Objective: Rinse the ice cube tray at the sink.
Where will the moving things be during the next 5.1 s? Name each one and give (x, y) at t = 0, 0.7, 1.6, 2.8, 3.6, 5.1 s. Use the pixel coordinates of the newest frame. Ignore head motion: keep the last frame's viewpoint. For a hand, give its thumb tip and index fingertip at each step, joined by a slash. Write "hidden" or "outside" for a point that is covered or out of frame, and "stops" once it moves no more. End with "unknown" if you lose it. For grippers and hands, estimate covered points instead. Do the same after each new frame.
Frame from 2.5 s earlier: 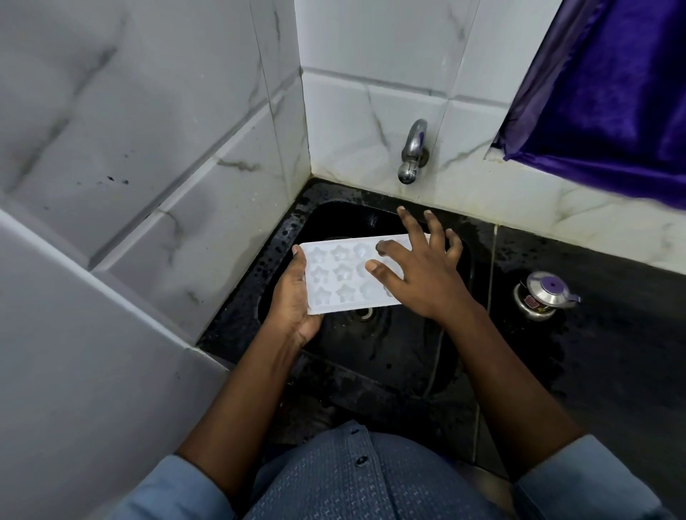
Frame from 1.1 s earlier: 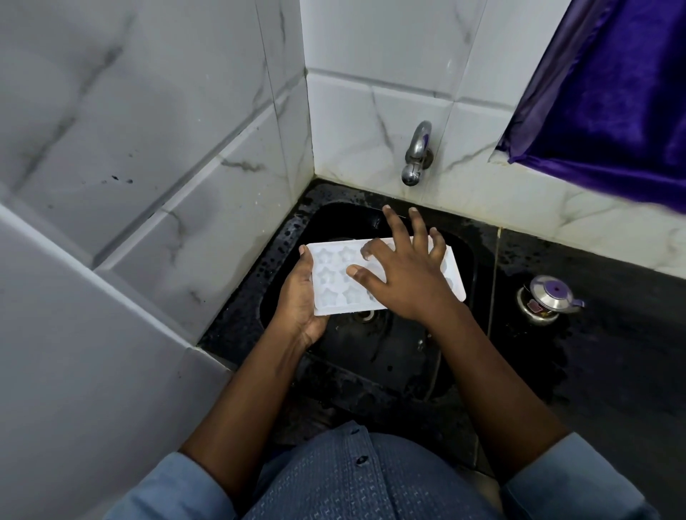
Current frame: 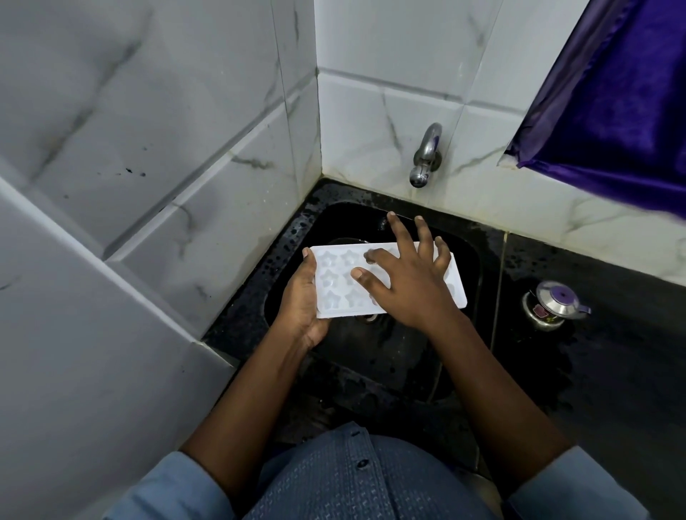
right hand: (358, 267)/(366, 261) (359, 269)/(366, 261) (334, 278)/(344, 263) (309, 277)/(320, 267) (307, 276)/(320, 275) (298, 295)/(313, 289)

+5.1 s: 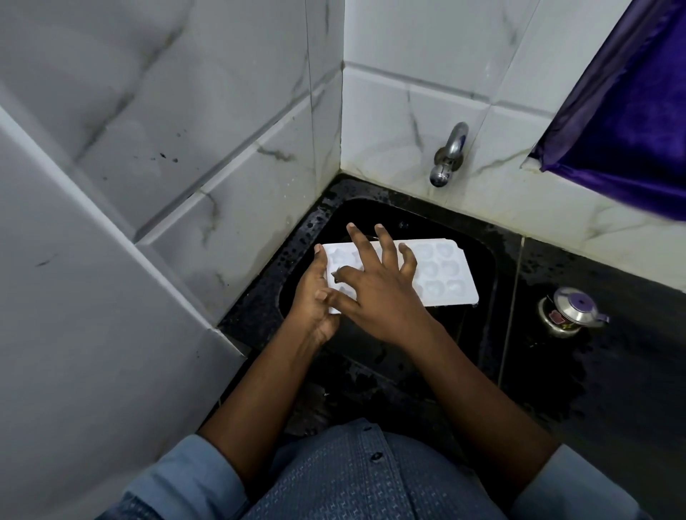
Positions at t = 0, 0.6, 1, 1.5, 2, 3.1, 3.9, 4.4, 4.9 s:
left hand: (323, 246)/(358, 256) (317, 243)/(361, 258) (315, 242)/(362, 255) (314, 242)/(355, 256) (312, 246)/(354, 259) (309, 242)/(350, 256) (307, 248)/(347, 260) (314, 244)/(353, 257) (312, 244)/(350, 257)
right hand: (321, 287)/(333, 282) (339, 291)/(354, 273) (334, 290)/(352, 272) (333, 284)/(350, 272) (331, 282)/(349, 279) (352, 282)/(368, 274) (351, 282)/(366, 275) (372, 273)/(394, 260) (378, 280)/(391, 273)

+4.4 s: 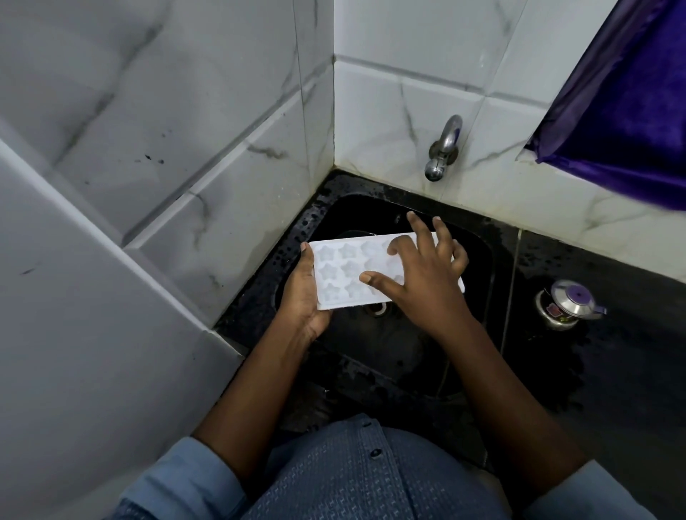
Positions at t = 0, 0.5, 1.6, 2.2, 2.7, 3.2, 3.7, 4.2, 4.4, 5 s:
left hand: (308, 243)/(347, 254) (306, 243)/(345, 255) (297, 243)/(337, 255) (294, 243)/(332, 255) (297, 240)/(336, 252) (298, 241)/(339, 253) (304, 243)/(343, 255) (308, 244)/(347, 256) (306, 244)/(345, 253) (301, 240)/(339, 251)
right hand: (367, 271)/(389, 258) (373, 278)/(386, 270) (367, 281)/(381, 271) (382, 285)/(396, 270) (388, 278)/(399, 266) (388, 277)/(400, 268) (393, 277)/(407, 276) (398, 279)/(410, 280) (411, 277)/(435, 270) (411, 269)/(426, 265)

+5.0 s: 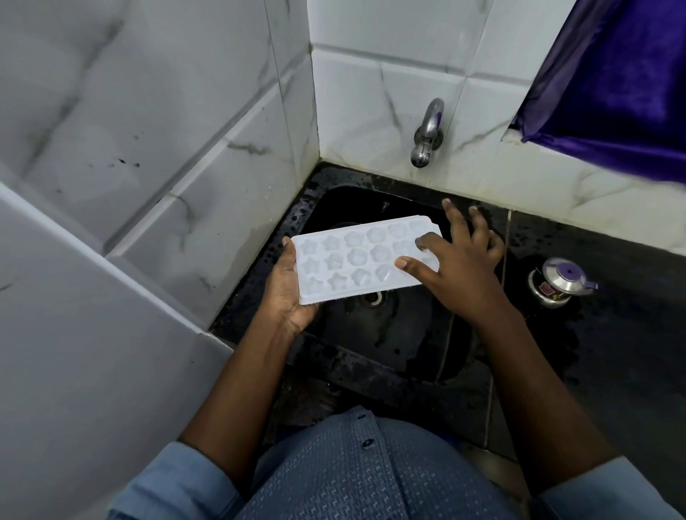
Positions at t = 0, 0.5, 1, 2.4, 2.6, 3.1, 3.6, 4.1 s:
right hand: (400, 258)/(415, 253) (405, 255)/(416, 253) (406, 257)/(414, 249) (408, 276)/(420, 262) (407, 277)/(427, 261) (392, 285)/(403, 273) (392, 285)/(402, 271) (390, 285)/(400, 268)

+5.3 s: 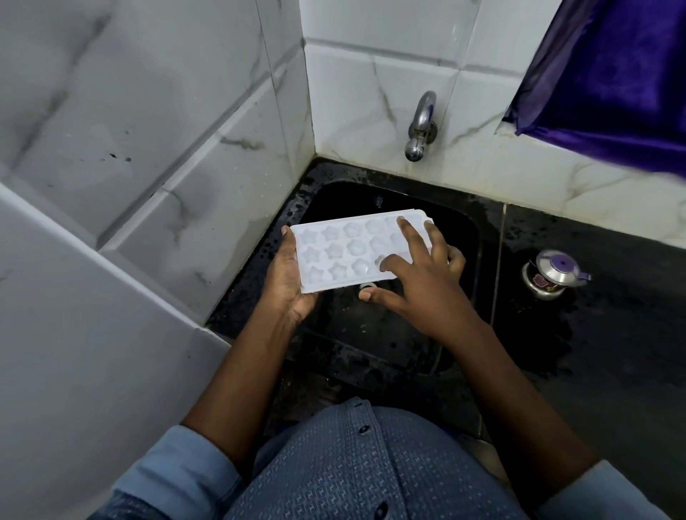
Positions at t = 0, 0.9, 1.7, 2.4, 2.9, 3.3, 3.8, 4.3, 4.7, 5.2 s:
right hand: (364, 290)/(378, 267) (362, 287)/(375, 266) (355, 289)/(377, 259) (356, 293)/(362, 276) (350, 291)/(360, 275) (351, 285)/(358, 272) (350, 288)/(358, 277) stops

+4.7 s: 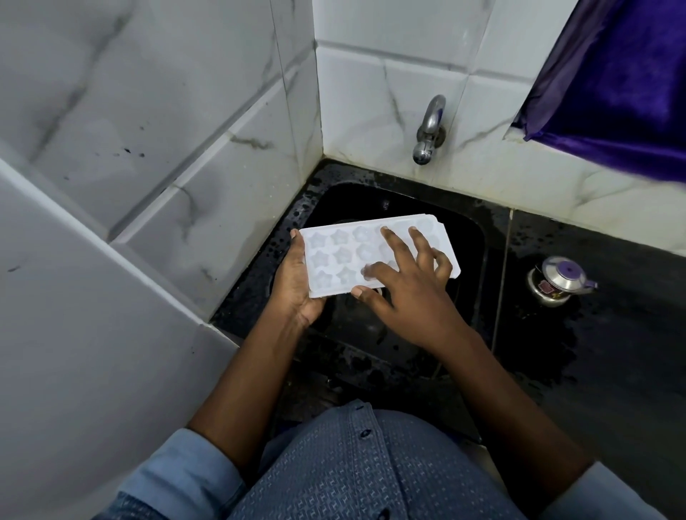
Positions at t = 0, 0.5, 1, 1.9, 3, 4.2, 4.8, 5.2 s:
white ice cube tray: (379, 255) (380, 256) (379, 251) (381, 254) (382, 259) (391, 258) (391, 265) (383, 262)
left hand: (299, 229)/(338, 241) (299, 229)/(339, 240) (300, 226)/(341, 238) (306, 226)/(345, 239) (310, 230)/(348, 243) (313, 229)/(355, 242) (314, 234)/(352, 248) (308, 232)/(348, 245)
right hand: (359, 286)/(364, 277) (359, 282)/(365, 281) (335, 295)/(344, 274) (332, 286)/(346, 279) (329, 288)/(346, 289) (325, 308)/(329, 283) (335, 306)/(329, 292) (428, 250)/(446, 238)

